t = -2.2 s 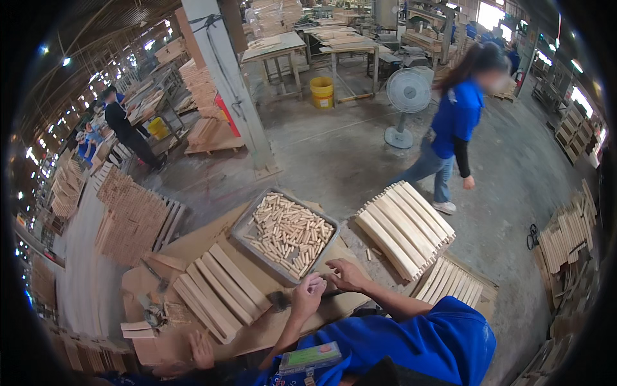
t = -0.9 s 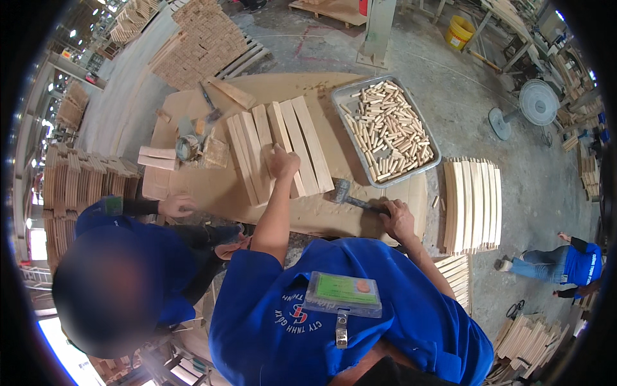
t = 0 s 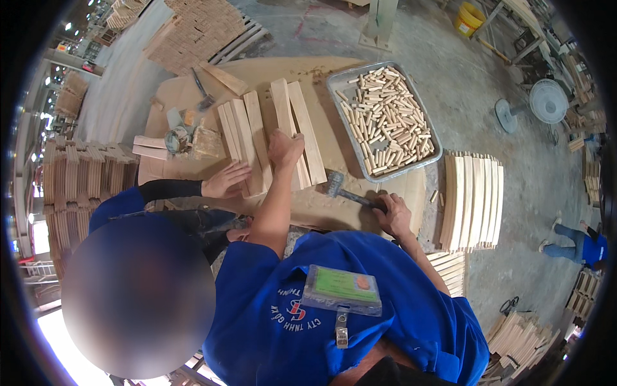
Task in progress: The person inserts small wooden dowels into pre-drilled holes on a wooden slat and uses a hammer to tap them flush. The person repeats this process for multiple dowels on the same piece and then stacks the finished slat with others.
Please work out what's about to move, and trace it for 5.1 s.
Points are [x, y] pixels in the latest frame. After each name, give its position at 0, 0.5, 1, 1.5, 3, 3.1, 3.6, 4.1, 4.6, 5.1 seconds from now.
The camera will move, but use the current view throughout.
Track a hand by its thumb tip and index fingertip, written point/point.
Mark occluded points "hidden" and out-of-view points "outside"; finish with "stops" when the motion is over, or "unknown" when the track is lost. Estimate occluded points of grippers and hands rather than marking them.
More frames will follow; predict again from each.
bundle of three drilled wooden slats: [297, 135] [308, 131] [319, 129] [319, 131] [363, 149] [367, 143] [373, 156] [335, 222] [350, 230] [356, 230]
dark rubber mallet: [351, 194] [352, 195] [356, 195] [356, 197] [382, 199] stops
left hand: [296, 135]/[281, 135] [308, 112]/[303, 122] [329, 117]/[302, 124] [330, 113]/[322, 119] [324, 137]/[337, 147] [331, 154]/[313, 140] [365, 172]/[347, 129] [331, 248]/[325, 200] [343, 256]/[339, 211] [348, 259]/[346, 214]
right hand: [376, 211]/[381, 198] [377, 210]/[381, 198] [377, 209]/[382, 196] [378, 205]/[383, 187] [347, 152]/[368, 129] [351, 149]/[373, 124] [376, 146]/[379, 129] [404, 145]/[401, 132] [397, 169]/[395, 166] [390, 199]/[394, 197]

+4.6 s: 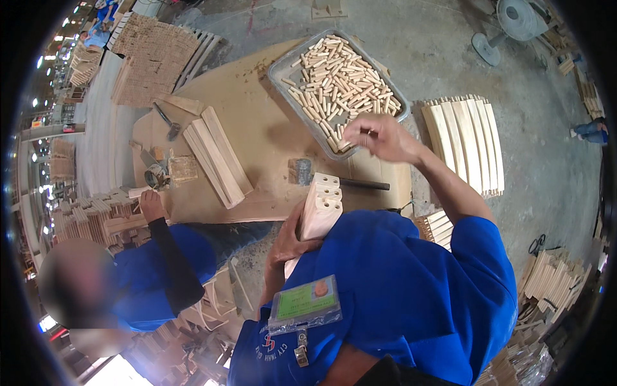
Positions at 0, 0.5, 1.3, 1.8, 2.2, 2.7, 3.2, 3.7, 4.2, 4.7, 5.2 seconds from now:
small wooden dowel: [345, 144] [343, 156] [339, 177] [334, 170] [327, 161] [332, 165] [340, 171] [341, 172] [332, 167] [327, 162] [333, 165]
small wooden dowel: hidden hidden hidden hidden hidden hidden hidden hidden hidden [330, 116] [330, 178]
right hand: [351, 141]/[350, 138] [347, 177]/[351, 174] [344, 171]/[349, 170] [337, 159]/[342, 168] [341, 108]/[347, 101] [350, 164]/[348, 159] [353, 176]/[356, 171] [347, 175]/[355, 171] [337, 129]/[340, 131] [339, 120]/[338, 117] [338, 175]/[332, 169]

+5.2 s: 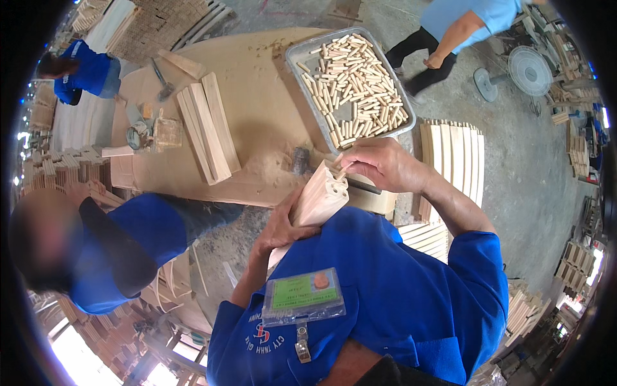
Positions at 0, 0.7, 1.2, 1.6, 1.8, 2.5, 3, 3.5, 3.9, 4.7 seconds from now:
small wooden dowel: [342, 173] [344, 181] [335, 165] [331, 165] [332, 163] [333, 166] [335, 167] [337, 169] [342, 173] [333, 170]
right hand: [350, 172]/[346, 164] [349, 177]/[350, 171] [344, 102]/[347, 100] [343, 112]/[344, 102] [335, 111]/[341, 101] [350, 106]/[353, 101] [360, 169]/[356, 166] [352, 171]/[352, 168] [354, 177]/[357, 172] [348, 136]/[349, 128]

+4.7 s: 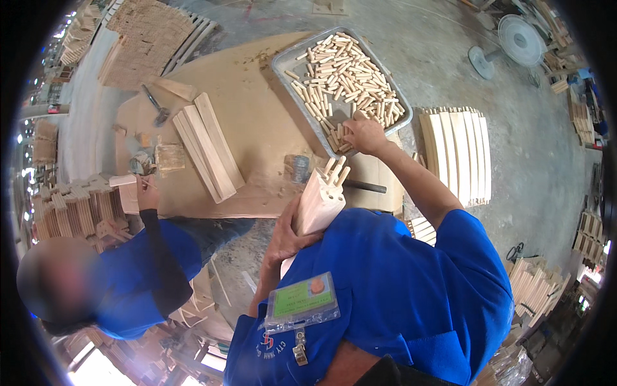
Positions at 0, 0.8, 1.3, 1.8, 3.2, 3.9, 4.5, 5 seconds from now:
bundle of three drilled wooden slats: [316, 210] [317, 208] [320, 209] [316, 208] [314, 208] [315, 210] [300, 225] [299, 230]
dark rubber mallet: [346, 182] [346, 182] [346, 182] [346, 182] [346, 182] [346, 182] [327, 176] [388, 142]
small wooden dowel: [330, 165] [328, 165] [331, 166] [329, 161] [324, 161] [327, 162] [309, 171] [312, 173]
small wooden dowel: [340, 163] hidden hidden [339, 159] [333, 163] [337, 163] [320, 168] [323, 171]
small wooden dowel: [334, 175] hidden hidden [332, 171] [328, 170] [333, 173] [308, 181] [310, 183]
small wooden dowel: [343, 176] hidden hidden [343, 170] [337, 175] [341, 175] [319, 179] [321, 181]
small wooden dowel: hidden [340, 186] [341, 189] [333, 181] [331, 183] [337, 185] [306, 192] [306, 194]
small wooden dowel: hidden hidden hidden [341, 131] [341, 189] [341, 193] [317, 194] [319, 197]
left hand: [322, 238]/[303, 193] [324, 236]/[303, 191] [327, 236]/[308, 193] [323, 235]/[303, 193] [322, 233]/[298, 193] [324, 233]/[301, 191] [308, 248]/[300, 208] [308, 251]/[306, 211]
right hand: [347, 137]/[347, 128] [348, 185]/[345, 180] [346, 183]/[346, 179] [343, 132]/[341, 125] [348, 184]/[352, 180] [348, 188]/[351, 182] [320, 185]/[318, 173] [375, 154]/[376, 133]

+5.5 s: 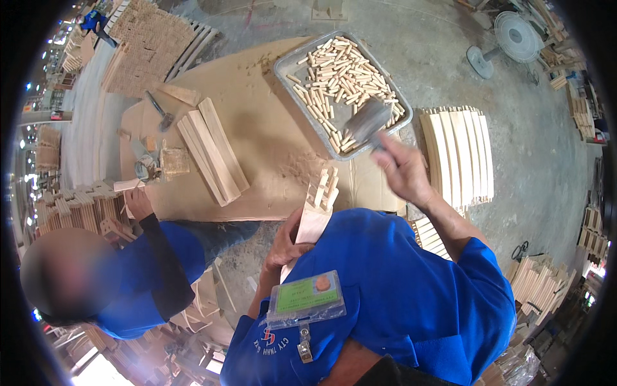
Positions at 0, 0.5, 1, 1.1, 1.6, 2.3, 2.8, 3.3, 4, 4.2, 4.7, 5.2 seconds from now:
bundle of three drilled wooden slats: [309, 230] [311, 230] [313, 227] [311, 228] [311, 227] [311, 226] [305, 229] [243, 215] [260, 194] [270, 212] [255, 170] [253, 175]
dark rubber mallet: [379, 142] [362, 170] [366, 171] [378, 155] [380, 157] [388, 144] [360, 170] [354, 183] [359, 182] stops
small wooden dowel: [334, 174] [337, 184] [338, 185] [340, 179] [341, 177] [341, 178] [331, 187] hidden hidden hidden hidden hidden
left hand: [316, 250]/[313, 208] [317, 248]/[313, 207] [317, 250]/[315, 208] [318, 249]/[315, 207] [317, 247]/[317, 207] [316, 245]/[315, 208] [312, 247]/[312, 211] [242, 212]/[244, 188] [218, 152]/[247, 133] [256, 190]/[269, 162] [274, 208]/[219, 154] [281, 181]/[238, 150]
right hand: [371, 162]/[370, 139] [364, 179]/[360, 154] [368, 181]/[363, 159] [377, 167]/[375, 146] [380, 169]/[377, 146] [381, 173]/[376, 149] [367, 178]/[365, 158] [348, 189]/[345, 179] [283, 226]/[223, 200] [279, 239]/[236, 196] [259, 205]/[250, 140] [317, 164]/[327, 128]

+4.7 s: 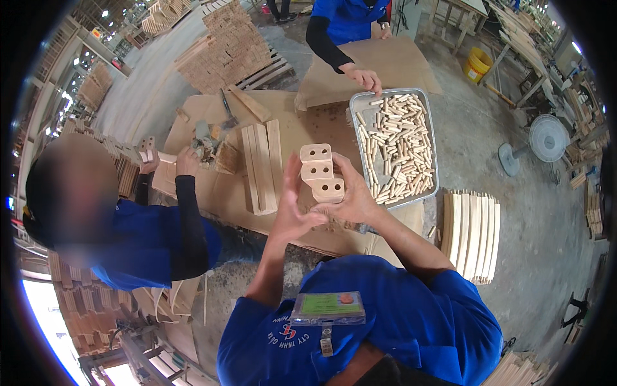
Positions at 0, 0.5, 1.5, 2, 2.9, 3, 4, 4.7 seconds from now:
bundle of three drilled wooden slats: [323, 179] [317, 184] [313, 194] [323, 185] [350, 183] [348, 181] [350, 190] [330, 183]
small wooden dowel: hidden hidden hidden hidden [398, 137] [379, 141] [352, 159] [325, 148]
left hand: [331, 212]/[297, 154] [337, 198]/[313, 159] [334, 203]/[316, 172] [340, 196]/[322, 164] [378, 202]/[339, 163] [376, 201]/[337, 161] [376, 209]/[338, 170] [355, 198]/[307, 160]
right hand: [314, 208]/[327, 155] [363, 201]/[378, 176] [399, 193]/[404, 182] [396, 194]/[399, 185] [403, 143]/[401, 136] [391, 145]/[387, 136] [384, 129]/[383, 127] [394, 165]/[393, 158]

